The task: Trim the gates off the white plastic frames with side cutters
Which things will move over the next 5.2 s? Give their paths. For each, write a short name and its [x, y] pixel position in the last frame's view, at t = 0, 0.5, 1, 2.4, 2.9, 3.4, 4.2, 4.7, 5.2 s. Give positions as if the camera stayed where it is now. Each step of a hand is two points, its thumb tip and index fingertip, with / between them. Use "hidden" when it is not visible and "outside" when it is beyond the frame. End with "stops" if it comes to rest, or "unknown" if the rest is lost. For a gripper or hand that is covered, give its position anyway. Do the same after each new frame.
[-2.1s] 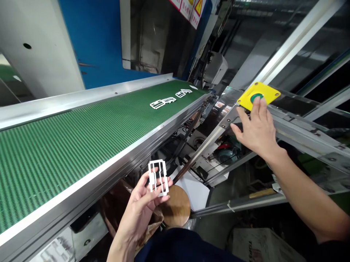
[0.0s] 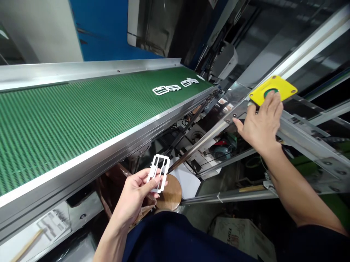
white plastic frame: [158, 173] [149, 180] [160, 170] [123, 205] [123, 212] [122, 215] hidden hidden hidden
left hand: [162, 178]/[162, 173] [154, 178]/[155, 175] [165, 172]/[165, 171] [122, 206]/[121, 203] [120, 214]/[119, 210] [119, 215]/[119, 212] outside/[36, 261] unknown
right hand: [235, 119]/[252, 106] [229, 126]/[236, 113] [223, 128]/[225, 116] [135, 190]/[131, 194] [133, 197]/[132, 201] [132, 200]/[128, 204] [144, 207]/[138, 206] [153, 178]/[152, 183] [153, 206]/[151, 205]

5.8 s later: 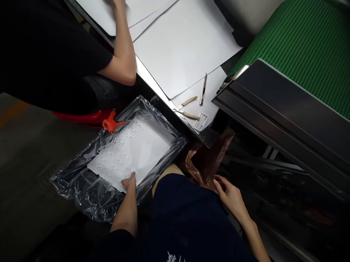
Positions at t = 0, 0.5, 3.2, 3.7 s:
white plastic frame: [126, 177] [130, 170] [335, 250] outside
left hand: [132, 175]/[128, 179] [135, 170]/[133, 172] outside/[339, 251] outside

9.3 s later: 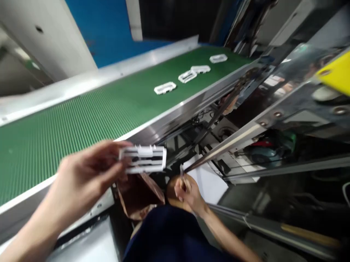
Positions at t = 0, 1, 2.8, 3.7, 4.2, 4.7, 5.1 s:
white plastic frame: [143, 159] [137, 219] [110, 249] [130, 251] [130, 253] [132, 254] outside
yellow-handled side cutters: [183, 178] [148, 187] hidden hidden [145, 219] [144, 225] [137, 230]
left hand: [133, 156]/[132, 145] [127, 223]/[129, 210] [108, 254]/[114, 245] [124, 243]/[125, 241] [125, 237]/[124, 248] [128, 237]/[127, 249] [124, 240]/[124, 250]
right hand: [176, 187]/[178, 190] [140, 209]/[148, 201] unknown

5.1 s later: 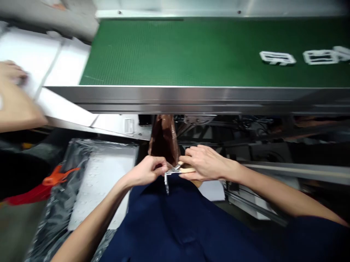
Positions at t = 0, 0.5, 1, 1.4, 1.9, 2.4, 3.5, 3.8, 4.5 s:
white plastic frame: [166, 183] [165, 184] [165, 179] [163, 165] [166, 167] [166, 168] [170, 164] [171, 165] [177, 165]
yellow-handled side cutters: [179, 169] [186, 165] [192, 162] [191, 161] [187, 157] [188, 158] [192, 151] [190, 153] [181, 164]
left hand: [170, 167]/[167, 173] [166, 170]/[165, 172] [167, 157]/[170, 166] [163, 150]/[175, 152] [166, 149]/[182, 156] [167, 150]/[181, 158] [180, 170]/[182, 153] [182, 172]/[182, 154] [172, 163]/[175, 151]

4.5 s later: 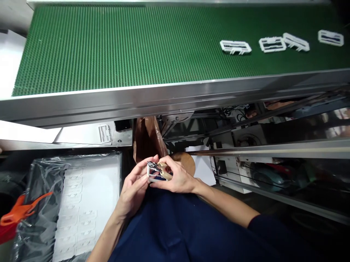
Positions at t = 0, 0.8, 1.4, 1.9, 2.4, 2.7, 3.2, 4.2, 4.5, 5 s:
white plastic frame: [156, 173] [155, 176] [155, 177] [154, 177] [154, 178] [154, 179] [155, 176] [147, 183] [146, 184] [145, 185]
yellow-handled side cutters: [161, 170] [160, 171] [159, 173] [159, 174] [159, 174] [158, 174] [161, 174] [169, 169] stops
left hand: [149, 173]/[152, 158] [149, 170]/[153, 161] [150, 171]/[153, 163] [148, 171]/[152, 162] [149, 173]/[151, 165] [148, 173]/[151, 164] [149, 176]/[154, 163] [155, 186]/[155, 166] stops
right hand: [152, 187]/[157, 167] [150, 189]/[158, 169] [148, 190]/[157, 168] [148, 189]/[157, 169] [148, 190]/[156, 169] [147, 191]/[156, 170] [148, 191]/[157, 171] [172, 174]/[171, 164] [174, 174]/[173, 165] [173, 173]/[176, 168]

